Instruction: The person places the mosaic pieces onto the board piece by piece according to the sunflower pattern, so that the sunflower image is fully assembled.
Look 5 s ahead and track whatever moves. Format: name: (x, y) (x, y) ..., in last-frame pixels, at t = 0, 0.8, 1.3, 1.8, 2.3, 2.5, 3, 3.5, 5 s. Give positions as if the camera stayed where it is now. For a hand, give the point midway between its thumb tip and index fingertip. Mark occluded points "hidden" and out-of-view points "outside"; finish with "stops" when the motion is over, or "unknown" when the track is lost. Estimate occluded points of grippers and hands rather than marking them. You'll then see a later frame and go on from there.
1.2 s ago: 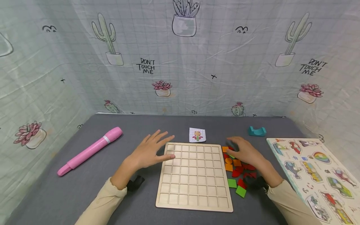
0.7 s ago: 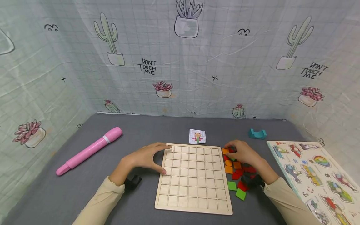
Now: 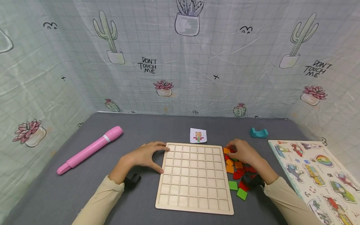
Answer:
orange square tile: (227, 151) (223, 148) (211, 150) (200, 154) (194, 155) stops
right hand: (226, 153) (222, 150) (210, 151) (199, 155) (193, 156) (192, 157) (192, 157) (205, 155) (224, 158)

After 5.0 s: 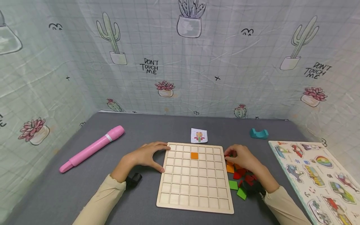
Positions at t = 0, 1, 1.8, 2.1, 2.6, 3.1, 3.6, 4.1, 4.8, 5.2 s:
red triangle tile: (227, 157) (228, 156) (218, 153) (210, 156) (202, 158) stops
right hand: (224, 158) (225, 158) (215, 155) (208, 158) (200, 159) (199, 159) (204, 156) (218, 153) (230, 154) (228, 153)

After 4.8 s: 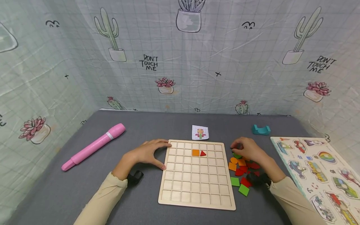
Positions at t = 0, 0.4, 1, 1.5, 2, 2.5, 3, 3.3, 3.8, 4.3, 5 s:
red triangle tile: hidden (233, 147) (230, 147) (218, 146) (204, 148) (190, 152) (188, 151) stops
right hand: (231, 151) (230, 150) (227, 149) (215, 149) (201, 151) (188, 154) (185, 154) (186, 154) (189, 155) (200, 155) (186, 155)

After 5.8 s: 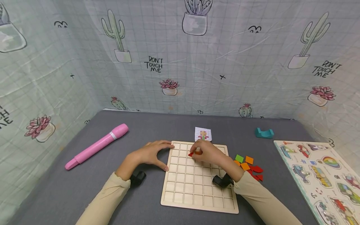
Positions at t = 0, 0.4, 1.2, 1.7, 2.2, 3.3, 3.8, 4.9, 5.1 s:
orange round tile: hidden hidden hidden (236, 164) (234, 162) (220, 159) (205, 162) (198, 163) (199, 163)
right hand: (190, 156) (200, 155) (229, 163) (233, 165) (231, 164) (217, 161) (202, 165) (197, 165) (197, 165)

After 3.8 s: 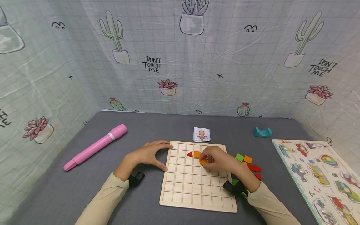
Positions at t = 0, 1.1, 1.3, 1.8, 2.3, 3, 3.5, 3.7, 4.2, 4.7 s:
orange square tile: hidden hidden hidden hidden hidden (235, 170) (233, 167) (233, 165) (223, 162) (212, 163)
right hand: (201, 164) (196, 165) (195, 164) (205, 160) (223, 167) (232, 173) (231, 170) (230, 167) (220, 165) (210, 165)

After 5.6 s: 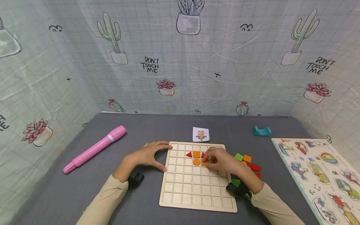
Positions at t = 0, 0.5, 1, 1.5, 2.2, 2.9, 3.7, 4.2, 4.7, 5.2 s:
orange square tile: (247, 158) (247, 158) (247, 158) (247, 158) (246, 157) (241, 155) (215, 157) (198, 160) (190, 162) (188, 163)
right hand: (203, 165) (210, 163) (228, 160) (240, 159) (244, 159) (238, 157) (212, 159) (195, 163) (187, 164) (187, 164)

